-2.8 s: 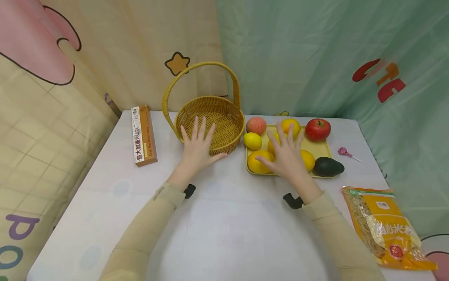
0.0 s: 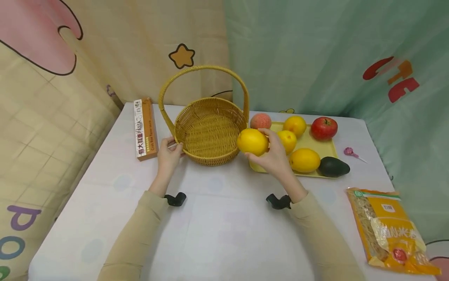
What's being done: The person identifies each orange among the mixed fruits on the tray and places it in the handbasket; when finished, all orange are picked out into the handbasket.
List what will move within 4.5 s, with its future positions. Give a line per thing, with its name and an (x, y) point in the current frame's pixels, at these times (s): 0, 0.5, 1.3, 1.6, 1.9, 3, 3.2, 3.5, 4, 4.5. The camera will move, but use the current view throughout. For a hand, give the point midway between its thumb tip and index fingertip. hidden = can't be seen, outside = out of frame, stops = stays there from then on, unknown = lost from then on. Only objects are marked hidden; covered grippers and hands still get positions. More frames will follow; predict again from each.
orange: (252, 142) (203, 133) (195, 137) stops
orange: (304, 161) (304, 161) (304, 161) (304, 161) (304, 161) (305, 161) (304, 161) (303, 160) (301, 156) (275, 146)
right hand: (251, 141) (201, 131) (205, 133) (248, 137) (292, 142) (303, 156) (302, 157) (301, 159) (302, 153) (277, 142)

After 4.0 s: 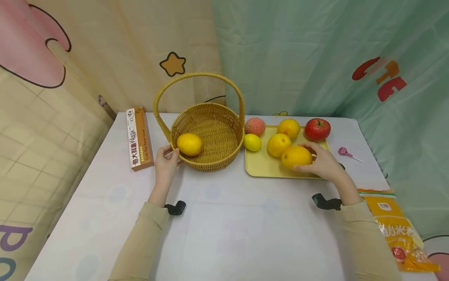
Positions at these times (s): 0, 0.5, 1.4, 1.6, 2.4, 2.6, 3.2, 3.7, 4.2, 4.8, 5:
orange: (296, 158) (270, 149) (212, 147) (213, 148) stops
right hand: (297, 156) (272, 146) (210, 144) (210, 146) (241, 136) (264, 135) (287, 138) (285, 141) (282, 144) (280, 143) (279, 139)

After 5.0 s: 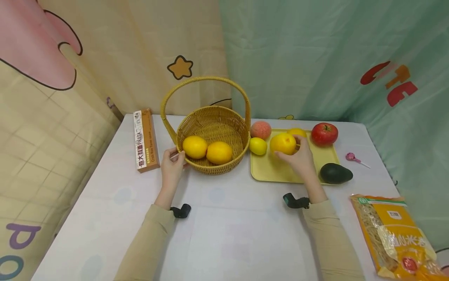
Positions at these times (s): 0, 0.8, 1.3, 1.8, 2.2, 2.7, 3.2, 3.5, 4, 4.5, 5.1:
orange: (283, 145) (237, 125) (219, 126) (209, 132) (216, 131) stops
right hand: (285, 143) (236, 123) (219, 124) (214, 132) (221, 130) (257, 128) (300, 128) (307, 130) (307, 133) (304, 135) (302, 133)

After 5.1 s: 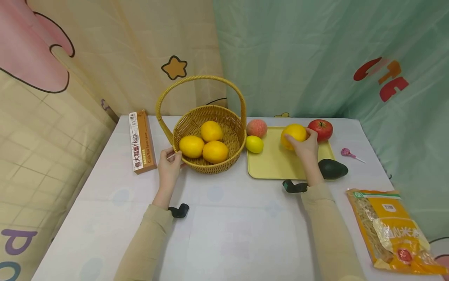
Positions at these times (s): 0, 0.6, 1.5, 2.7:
orange: (293, 137) (266, 132) (229, 132) (230, 139)
right hand: (298, 131) (267, 128) (227, 131) (228, 133)

